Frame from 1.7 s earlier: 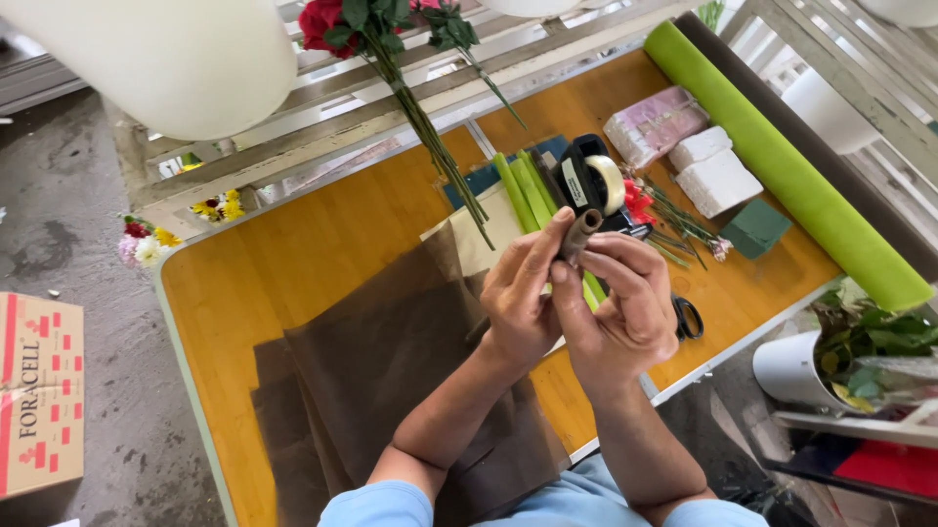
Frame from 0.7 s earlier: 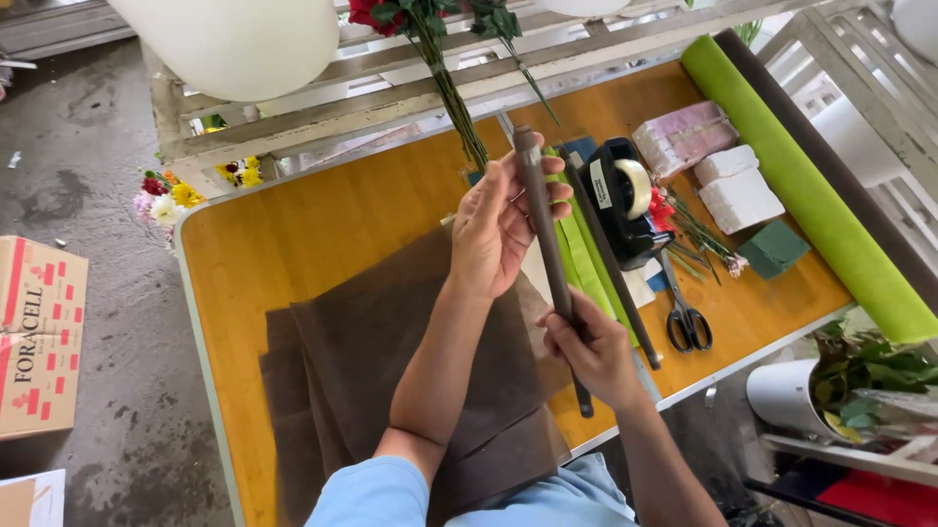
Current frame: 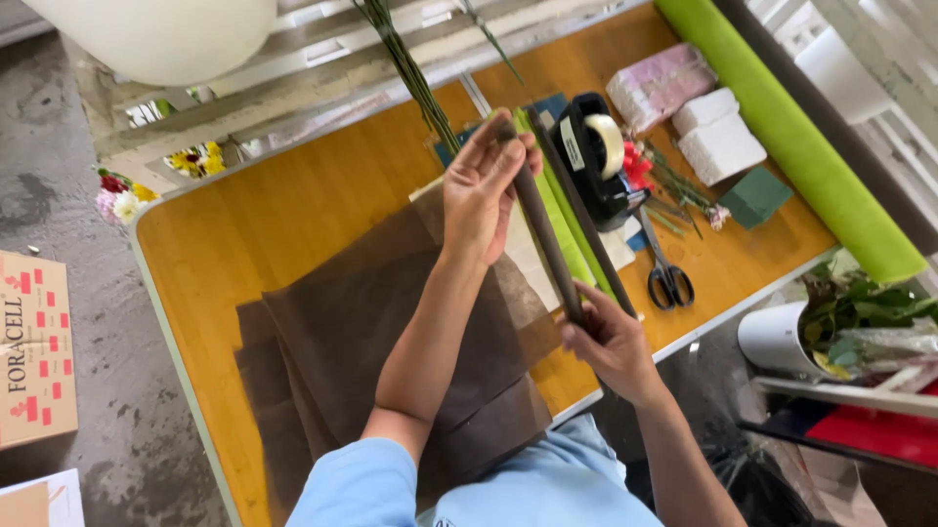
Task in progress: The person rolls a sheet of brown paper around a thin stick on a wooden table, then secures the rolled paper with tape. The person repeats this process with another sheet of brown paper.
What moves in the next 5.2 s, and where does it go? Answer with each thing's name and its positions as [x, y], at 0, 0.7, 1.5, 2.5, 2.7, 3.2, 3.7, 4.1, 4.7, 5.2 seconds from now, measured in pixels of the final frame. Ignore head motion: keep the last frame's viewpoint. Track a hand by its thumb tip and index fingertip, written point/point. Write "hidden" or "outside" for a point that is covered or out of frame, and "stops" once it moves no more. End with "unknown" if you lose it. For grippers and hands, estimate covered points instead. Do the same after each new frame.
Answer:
rolled brown paper tube: [544, 234] [563, 194] [548, 254] stops
brown wrapping paper sheet: [403, 325] [403, 325] [399, 346] [383, 344] [382, 339] [366, 330] [373, 336] [378, 346] [385, 343] [387, 345]
left hand: [517, 149]/[507, 117] [440, 190]/[365, 143] [360, 428]/[332, 410] [306, 420]/[281, 386] [306, 423]/[276, 394] [405, 429]/[394, 415] [357, 438]/[354, 431] [353, 449]/[352, 447] [345, 450]/[362, 444] [359, 451]/[362, 447]
right hand: [567, 330]/[573, 281] [588, 271]/[593, 240] [494, 338]/[491, 316] [485, 356]/[483, 336] [454, 413]/[430, 400] [436, 393]/[431, 385] [475, 370]/[473, 366] [499, 369]/[496, 370] [507, 352]/[501, 366] [510, 365]/[499, 375]

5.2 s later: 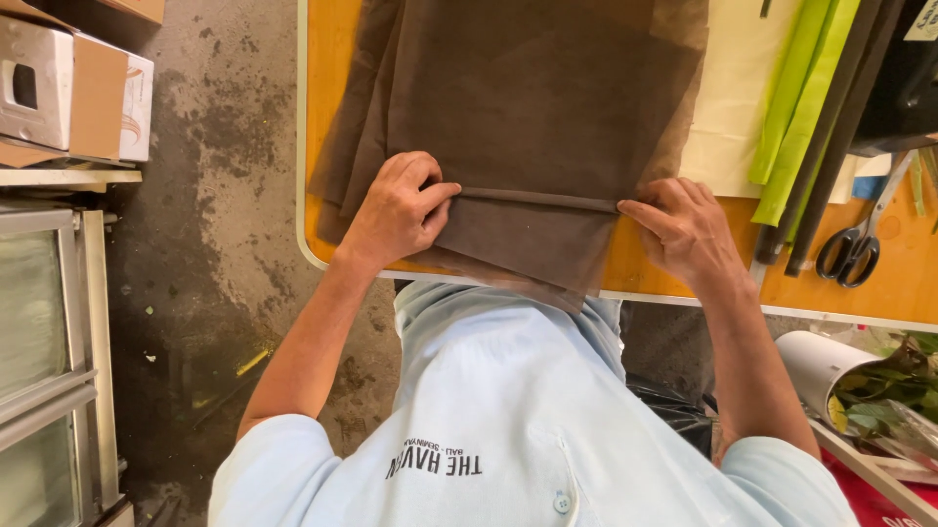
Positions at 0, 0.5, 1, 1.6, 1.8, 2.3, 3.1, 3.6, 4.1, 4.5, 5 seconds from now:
brown wrapping paper sheet: [542, 102] [540, 100] [546, 100] [544, 100] [540, 101] [545, 95] [540, 71] [536, 72] [540, 63] stops
left hand: [446, 194]/[451, 192] [459, 187]/[448, 185] [454, 177]/[447, 179] [446, 171]/[440, 172] [446, 172]/[438, 166] [456, 174]/[444, 176] [434, 161]/[436, 160] [437, 171]/[437, 165] [436, 154]/[432, 153] [443, 145]/[432, 145] [450, 150]/[439, 147]
right hand: [643, 213]/[624, 216] [626, 204]/[623, 201] [630, 202]/[629, 205] [631, 190]/[636, 189] [630, 190]/[634, 189] [622, 202]/[619, 197] [624, 182]/[628, 184] [631, 178]/[629, 172] [624, 180]/[621, 175] [633, 160]/[631, 159] [620, 178]/[623, 169]

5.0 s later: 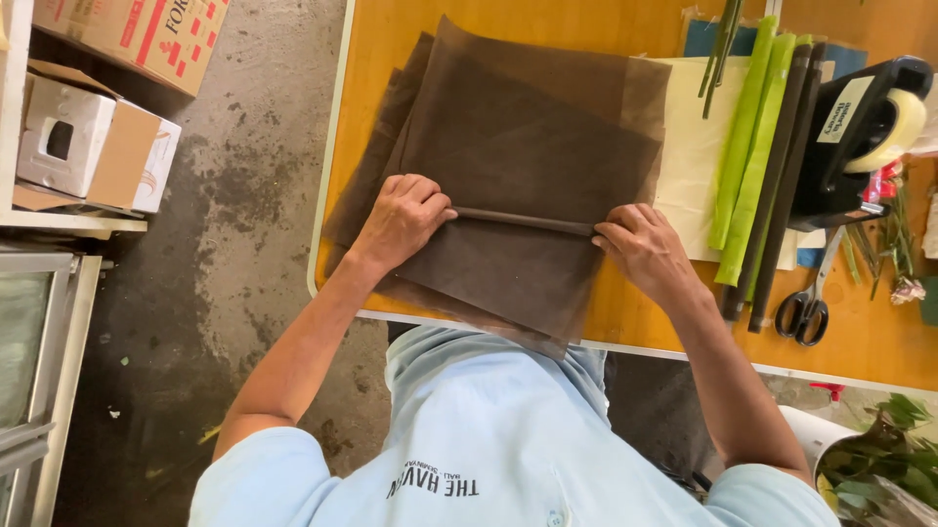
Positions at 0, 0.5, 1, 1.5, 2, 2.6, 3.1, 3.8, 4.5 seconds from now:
left hand: [451, 210]/[442, 207] [443, 198]/[446, 197] [449, 208]/[450, 200] [445, 202]/[441, 200] [442, 191]/[438, 188] [441, 187]/[434, 188] [447, 195]/[443, 185] [448, 186]/[444, 179] [443, 172]/[446, 172]
right hand: [596, 241]/[599, 233] [597, 225]/[601, 224] [604, 220]/[605, 219] [606, 219]/[605, 217] [606, 213]/[606, 211] [611, 211]/[610, 211] [610, 205]/[605, 205] [607, 196]/[604, 198] [607, 187]/[612, 189]

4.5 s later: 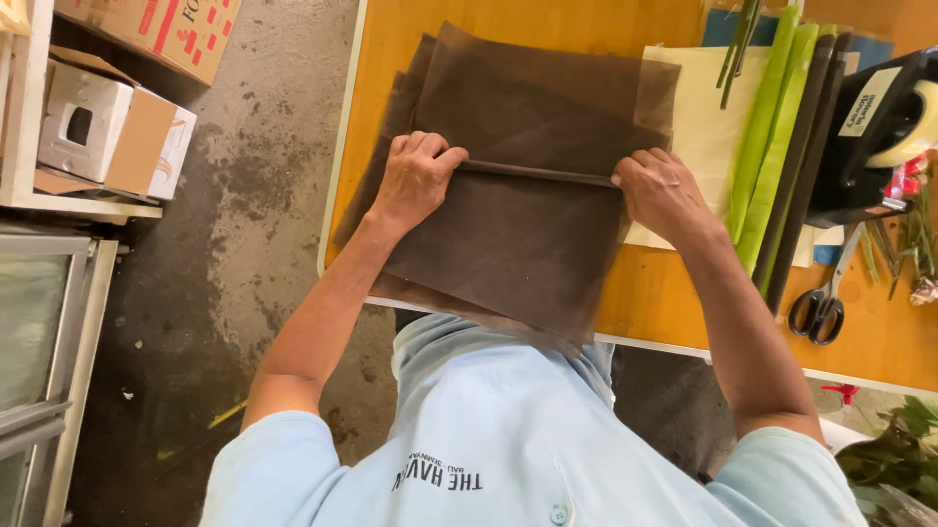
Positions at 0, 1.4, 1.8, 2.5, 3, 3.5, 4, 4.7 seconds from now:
left hand: [454, 160]/[458, 159] [465, 153]/[460, 156] [469, 166]/[463, 155] [464, 136]/[463, 133] [467, 133]/[461, 134] [472, 137]/[469, 125] [474, 121]/[468, 119] [483, 117]/[473, 112]
right hand: [620, 178]/[625, 180] [611, 180]/[615, 179] [610, 174]/[613, 171] [609, 159]/[610, 154] [608, 164]/[611, 156] [611, 149]/[614, 148] [608, 153]/[610, 147] [604, 149]/[610, 138]

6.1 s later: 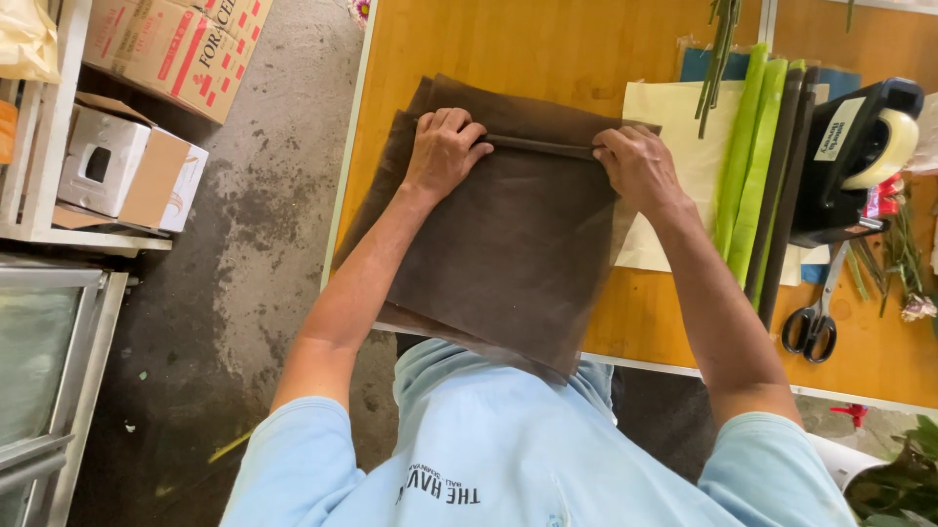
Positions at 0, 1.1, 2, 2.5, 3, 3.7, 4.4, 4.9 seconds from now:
brown wrapping paper sheet: [539, 139] [542, 126] [545, 113] [544, 109] [540, 112] [596, 216] [565, 199] [599, 158]
brown wrapping paper sheet: [510, 239] [510, 239] [510, 239] [510, 239] [510, 239] [510, 239] [512, 245] [547, 187]
left hand: [488, 147]/[478, 134] [491, 115]/[481, 114] [501, 119]/[492, 103] [500, 92]/[492, 93] [512, 109]/[512, 84] [621, 226]/[616, 208] [606, 153]/[621, 155] [624, 111]/[647, 107]
right hand: [598, 151]/[598, 144] [593, 150]/[599, 134] [598, 128]/[604, 123] [590, 133]/[604, 121] [623, 129]/[626, 128] [742, 204]/[743, 165] [576, 341]/[574, 312] [619, 255]/[607, 234]

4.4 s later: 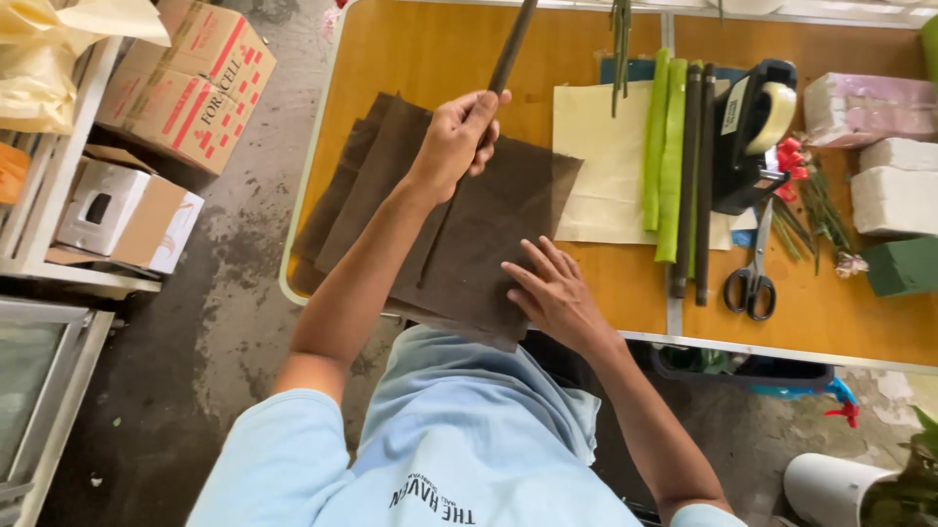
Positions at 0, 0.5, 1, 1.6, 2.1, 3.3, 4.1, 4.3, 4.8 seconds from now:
brown wrapping paper sheet: [469, 142] [497, 109] [440, 133] [549, 91] [667, 142] [648, 170] [615, 149] [613, 149] [609, 163]
brown wrapping paper sheet: [451, 220] [488, 176] [469, 181] stops
left hand: [492, 94]/[512, 103] [506, 63]/[529, 64] [444, 82]/[472, 83] [579, 69]/[595, 77] [667, 153]/[703, 131] [722, 194]/[758, 187] [705, 169]/[723, 165] [700, 168]/[717, 165] [691, 180]/[704, 177]
right hand: [508, 295]/[504, 266] [551, 226]/[537, 206] [531, 222]/[544, 194] [510, 258]/[517, 225] [808, 190]/[887, 113] [762, 204]/[773, 195] [770, 149]/[766, 154] [774, 149]/[771, 156] [788, 151]/[776, 162]

